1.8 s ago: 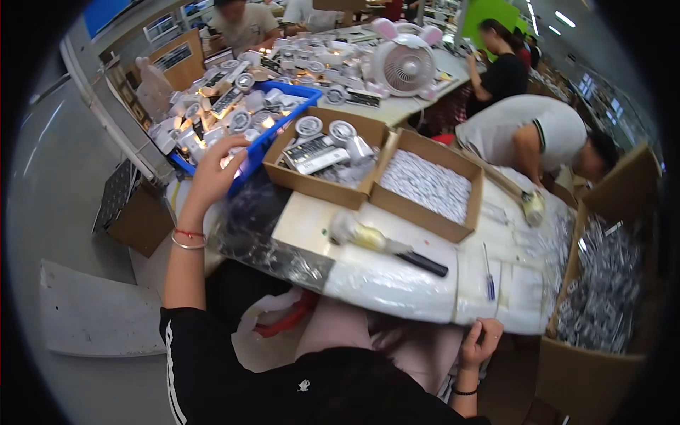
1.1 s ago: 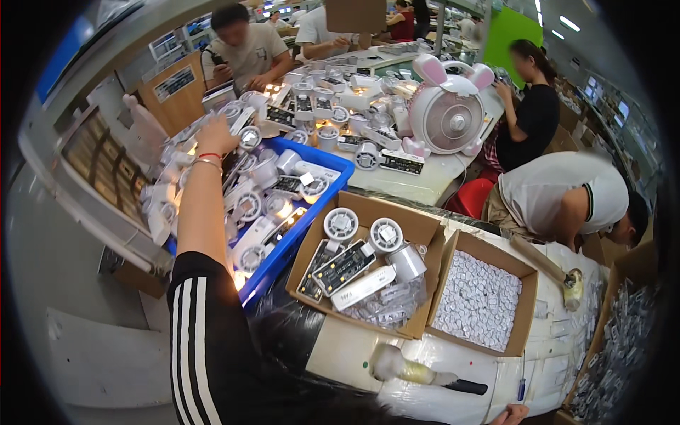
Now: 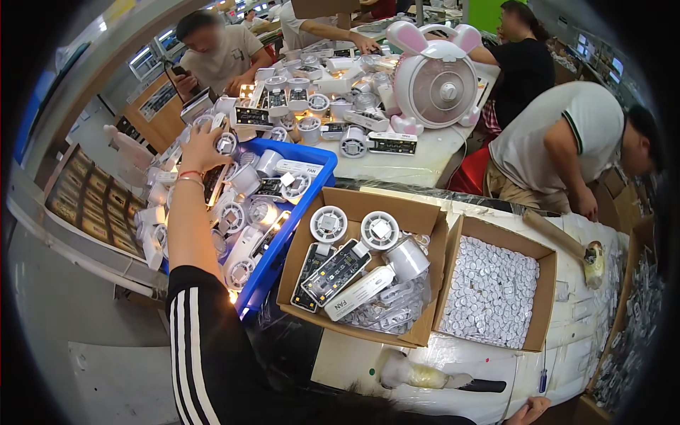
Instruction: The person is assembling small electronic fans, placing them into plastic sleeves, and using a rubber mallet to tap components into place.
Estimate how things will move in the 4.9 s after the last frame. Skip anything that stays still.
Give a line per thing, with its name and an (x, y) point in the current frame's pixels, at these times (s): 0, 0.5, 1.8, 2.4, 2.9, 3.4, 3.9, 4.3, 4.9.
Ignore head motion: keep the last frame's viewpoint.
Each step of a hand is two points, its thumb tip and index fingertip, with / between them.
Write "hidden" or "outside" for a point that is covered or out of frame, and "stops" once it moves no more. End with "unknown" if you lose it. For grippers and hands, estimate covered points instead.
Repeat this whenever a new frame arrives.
white handheld fan with exposed circuit board: (218, 170) (187, 213) hidden hidden hidden hidden hidden hidden hidden
white handheld fan: hidden hidden (282, 92) (196, 197) hidden hidden hidden hidden hidden
white handheld fan with exposed circuit board: (253, 117) (253, 117) (253, 117) (253, 117) (264, 115) (234, 110) (284, 275) stops
white handheld fan with FAN lettering: (390, 143) (390, 143) (390, 143) (390, 143) (390, 143) (390, 143) (390, 143) (390, 143) (367, 175)
left hand: (229, 164)/(223, 134) (192, 202)/(185, 161) (273, 102)/(295, 88) (162, 243)/(184, 221) (261, 126)/(263, 94) (227, 137)/(213, 106) (306, 211)/(291, 191) (362, 149)/(377, 114) (339, 165)/(343, 156)
right hand: (525, 403)/(530, 397) (519, 406)/(527, 400) (517, 414)/(526, 405) (517, 408)/(526, 400) (518, 407)/(527, 399) (519, 407)/(527, 398) (519, 404)/(526, 395) (509, 413)/(518, 404) (516, 410)/(521, 402)

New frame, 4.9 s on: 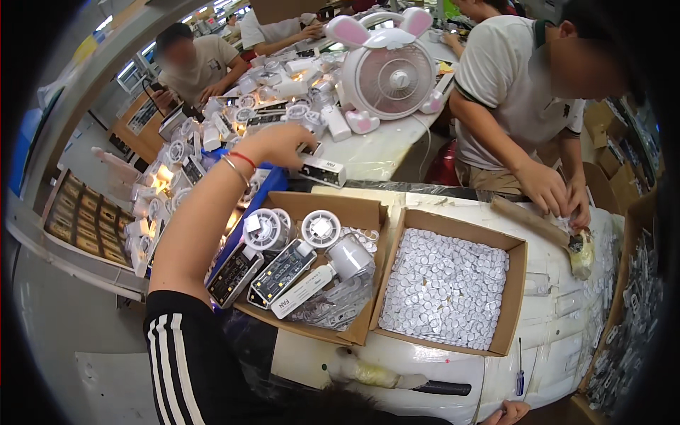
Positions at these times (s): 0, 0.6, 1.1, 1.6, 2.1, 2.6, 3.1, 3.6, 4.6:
white handheld fans with exposed circuit boards: hidden hidden hidden (270, 82) (226, 80) (235, 197) (246, 196) stops
left hand: (295, 165)/(299, 154) (267, 113)/(265, 90) (280, 103)/(288, 82) (290, 103)/(287, 86) (235, 87)/(224, 69) (201, 239)/(193, 226) (213, 168)/(217, 156) (235, 131)/(203, 120) (229, 136)/(214, 137)
right hand: (498, 407)/(503, 399) (494, 416)/(503, 406) (484, 413)/(493, 405) (498, 412)/(504, 408) (500, 415)/(509, 407) (503, 412)/(510, 401) (497, 416)/(505, 406) (494, 417)/(503, 408) (499, 410)/(507, 403)

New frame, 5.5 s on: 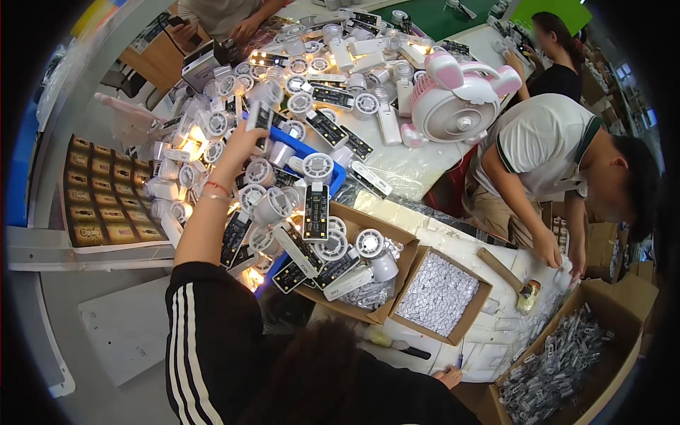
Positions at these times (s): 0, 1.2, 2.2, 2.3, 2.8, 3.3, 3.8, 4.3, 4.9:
white handheld fan with clear head: (260, 117) (351, 292) stops
white handheld fan with exposed circuit board: (356, 143) (385, 149) (398, 256) stops
white handheld fan with exposed circuit board: (334, 97) (334, 97) (334, 97) (334, 97) (351, 94) (346, 94) (346, 97) (356, 132) (376, 130)
left hand: (265, 131)/(264, 125) (375, 160)/(393, 138) (331, 106)/(335, 72) (331, 109)/(337, 76) (339, 110)/(339, 75) (325, 106)/(339, 81) (325, 102)/(336, 77) (340, 141)/(346, 124) (298, 69)/(299, 56)

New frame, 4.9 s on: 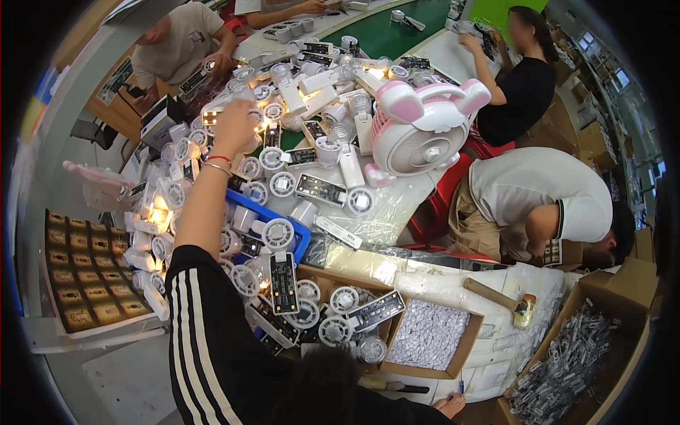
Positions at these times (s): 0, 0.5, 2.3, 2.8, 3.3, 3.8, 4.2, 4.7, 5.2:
white handheld fan with glowing lights: hidden (215, 133) (331, 203) stops
white handheld fan with exposed circuit board: hidden hidden hidden hidden (214, 159) (202, 241) stops
left hand: (251, 120)/(250, 106) (225, 139)/(215, 132) (220, 207)/(218, 196) (228, 162)/(231, 166) (224, 166)/(225, 165) (188, 197)/(191, 184) (184, 336)/(182, 327) (179, 333)/(174, 323) (240, 236)/(240, 224)
right hand: (445, 398)/(450, 395) (445, 399)/(450, 398) (450, 390)/(458, 386) (447, 374)/(452, 368) (420, 363)/(422, 357) (413, 353)/(412, 348) (400, 365)/(397, 361) (394, 351)/(391, 349) (411, 310)/(409, 310)

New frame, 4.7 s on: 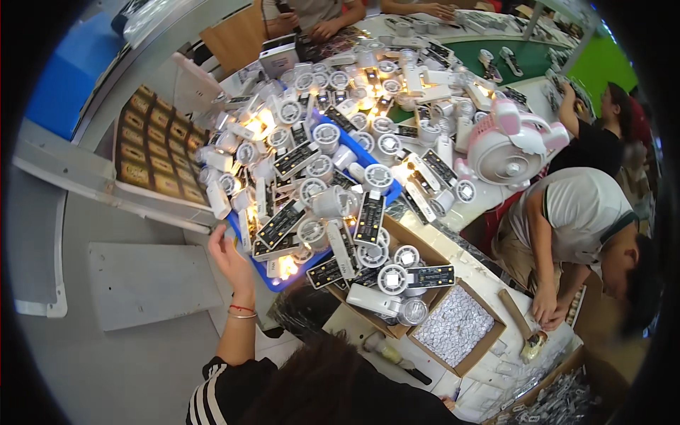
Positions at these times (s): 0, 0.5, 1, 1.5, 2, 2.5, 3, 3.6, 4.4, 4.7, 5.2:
bunch of white handheld fans: hidden hidden hidden (431, 85) (420, 88) (356, 56) (232, 156) (229, 140) hidden hidden hidden
left hand: (227, 236)/(225, 226) (355, 160)/(360, 150) (416, 105)/(417, 77) (422, 103)/(440, 71) (414, 108)/(423, 74) (355, 80)/(342, 50) (245, 167)/(230, 166) (331, 98)/(320, 77) (256, 159)/(253, 146) (258, 245)/(254, 234) (324, 352)/(324, 348)
right hand: (418, 331)/(416, 329) (454, 294)/(450, 294) (460, 202)/(448, 192) (425, 190)/(415, 167) (448, 328)/(451, 321) (431, 402)/(435, 404) unknown

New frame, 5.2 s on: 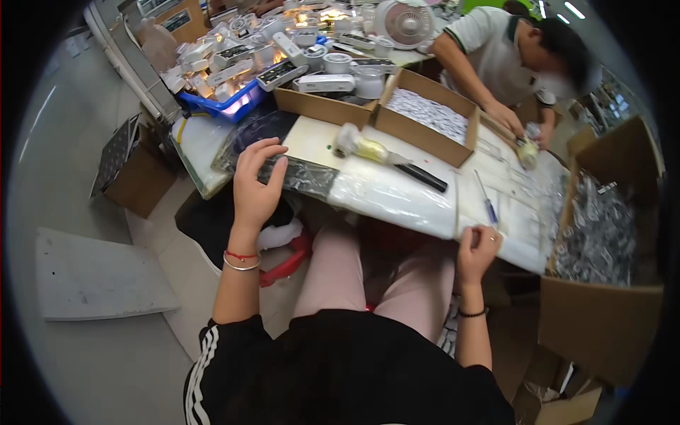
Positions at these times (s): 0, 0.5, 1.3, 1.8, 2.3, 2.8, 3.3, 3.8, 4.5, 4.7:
clear plastic fan cover: hidden hidden hidden hidden hidden hidden hidden (575, 208) (524, 198) (527, 215)
left hand: (280, 158)/(279, 149) (306, 114)/(307, 105) unknown
right hand: (469, 228)/(473, 232) (460, 228)/(464, 232) (627, 345)/(653, 268) unknown

